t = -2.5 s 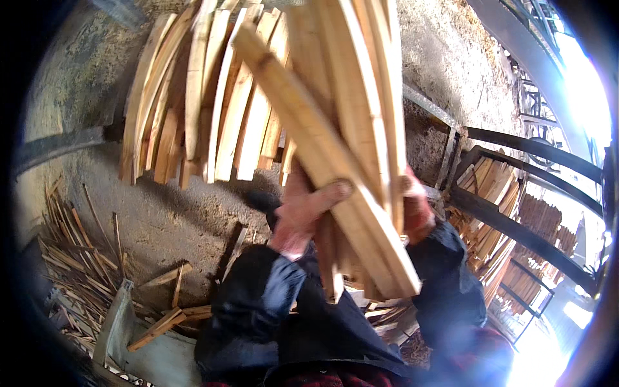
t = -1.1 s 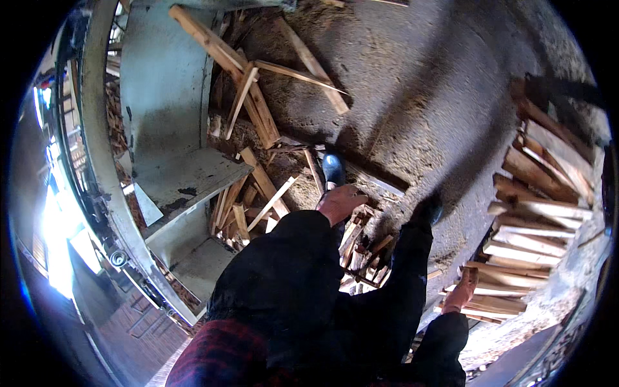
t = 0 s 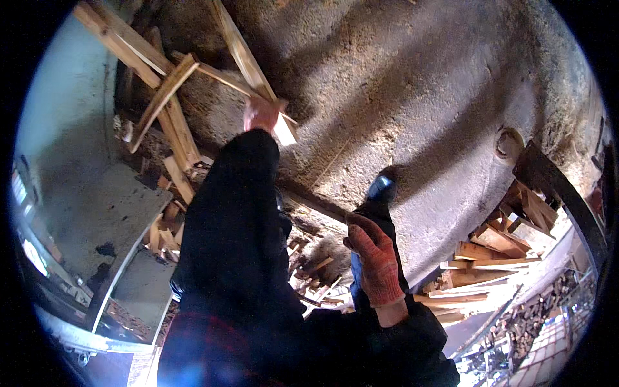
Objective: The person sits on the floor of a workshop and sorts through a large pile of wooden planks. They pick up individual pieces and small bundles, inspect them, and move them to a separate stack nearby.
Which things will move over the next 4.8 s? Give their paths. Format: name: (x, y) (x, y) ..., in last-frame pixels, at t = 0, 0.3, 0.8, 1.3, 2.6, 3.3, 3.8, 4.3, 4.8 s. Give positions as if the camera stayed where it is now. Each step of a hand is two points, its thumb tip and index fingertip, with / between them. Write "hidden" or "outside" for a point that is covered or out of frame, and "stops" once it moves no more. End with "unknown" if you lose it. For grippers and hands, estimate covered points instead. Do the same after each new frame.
flat wooden plank: (247, 63) (288, 133) hidden hidden (355, 155) (245, 42) (254, 53) (242, 71) (255, 69)
thin wooden strip: (242, 89) (265, 112) hidden hidden hidden hidden hidden hidden hidden
narrow dark wooden strip: hidden hidden hidden outside (218, 236) hidden hidden hidden hidden
narrow wooden plank: (162, 100) (162, 100) (162, 100) (162, 100) (162, 100) (159, 101) (209, 116) (217, 114) (217, 114)
pair of long wooden planks: (121, 41) (121, 41) (121, 41) (121, 41) (121, 41) (121, 41) (121, 41) (135, 45) (158, 129)
left hand: (286, 103)/(263, 101) (290, 199)/(291, 190) unknown
right hand: (355, 228)/(349, 217) (354, 215)/(341, 210) (354, 189)/(338, 187) (343, 198)/(327, 195) (338, 204)/(331, 185) (284, 96)/(285, 88) (280, 98)/(280, 88) (278, 115)/(282, 108) (286, 108)/(289, 102)

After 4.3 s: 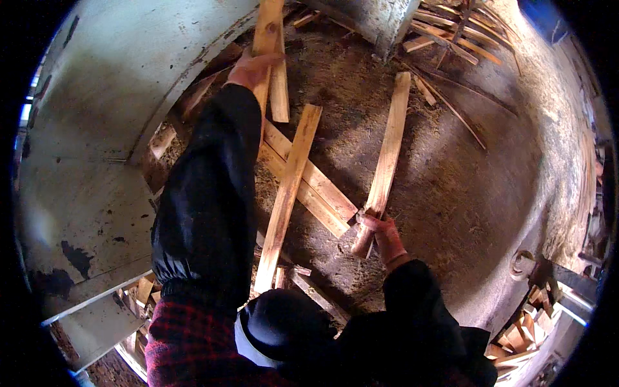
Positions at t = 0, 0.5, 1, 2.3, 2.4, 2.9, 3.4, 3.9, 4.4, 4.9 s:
flat wooden plank: (387, 160) (396, 162) (368, 152) (398, 268) (418, 306) (471, 359) hidden hidden hidden hidden
pair of long wooden planks: (270, 53) (281, 180) (282, 196) (363, 371) outside hidden hidden hidden hidden hidden
pair of flat wooden planks: (305, 179) (305, 179) (305, 179) (353, 256) (374, 301) (461, 338) hidden hidden hidden hidden
left hand: (285, 58)/(278, 51) (266, 129)/(274, 123) (303, 226)/(288, 216) (349, 329)/(365, 319) (361, 364)/(379, 352) outside unknown
right hand: (368, 217)/(369, 212) (378, 213)/(377, 208) (349, 190)/(349, 182) (401, 340)/(393, 308) (424, 376)/(408, 340) outside/(449, 380) unknown

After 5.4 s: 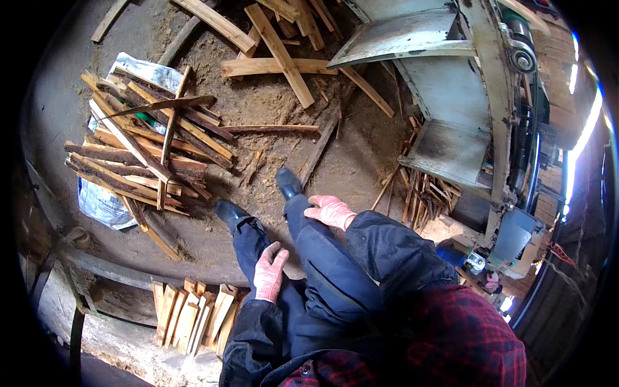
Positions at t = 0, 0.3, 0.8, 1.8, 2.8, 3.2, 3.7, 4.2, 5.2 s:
slim wooden plank: (368, 90) (368, 90) (353, 81) (105, 166) hidden hidden hidden hidden hidden
long pale wooden plank: (215, 21) (215, 21) (215, 21) (215, 21) (215, 21) (214, 10) (199, 81) (197, 81) (194, 73)
straight wooden plank: (280, 55) (280, 55) (280, 55) (280, 55) (280, 55) (280, 55) (273, 46) (258, 57) (218, 38)
wide curved wooden plank: (279, 67) (279, 67) (279, 67) (279, 67) (279, 67) (279, 67) (279, 67) (279, 67) (214, 44)
left hand: (283, 252)/(277, 243) (280, 229)/(273, 224) (297, 194)/(292, 195) (232, 181)/(224, 177) (188, 141)/(189, 139) (208, 73)/(204, 75) (214, 87)/(212, 88) (213, 86)/(211, 87) (203, 84)/(214, 85)
right hand: (307, 212)/(312, 199) (312, 170)/(317, 159) (349, 96)/(361, 83) (140, 224)/(143, 197) (236, 83)/(246, 67) (230, 42)/(242, 24) (269, 72)/(291, 47) (278, 88)/(285, 60) (231, 55)/(243, 34)

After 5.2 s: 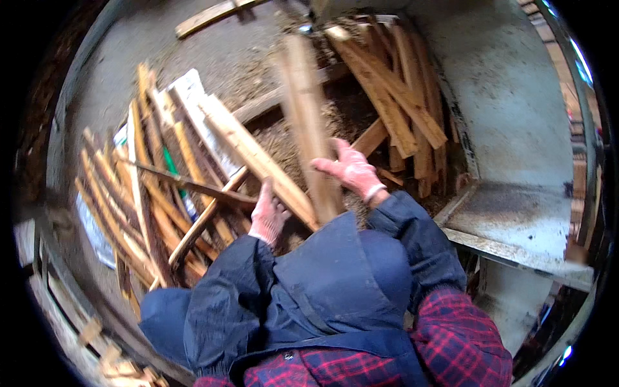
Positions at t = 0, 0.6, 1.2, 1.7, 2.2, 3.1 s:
long pale wooden plank: (259, 160) (253, 154) (247, 156) (243, 156) (249, 157) (255, 157)
straight wooden plank: (309, 131) (280, 137) (280, 139) (275, 142) (290, 143) (285, 147)
wide curved wooden plank: (302, 135) (265, 144) (296, 152) (292, 150) (301, 153) (303, 151)
pair of tan wooden planks: (387, 92) (373, 54) (309, 154) (306, 150) (311, 155) (313, 156)
small bunch of brown planks: (416, 106) (416, 106) (402, 77) (404, 86) (413, 96) (335, 122)
right hand: (317, 164)/(341, 139) (400, 88)/(406, 80) (381, 108)/(415, 91) (404, 133)/(428, 120) (413, 131)/(435, 123) (345, 174)/(358, 159)

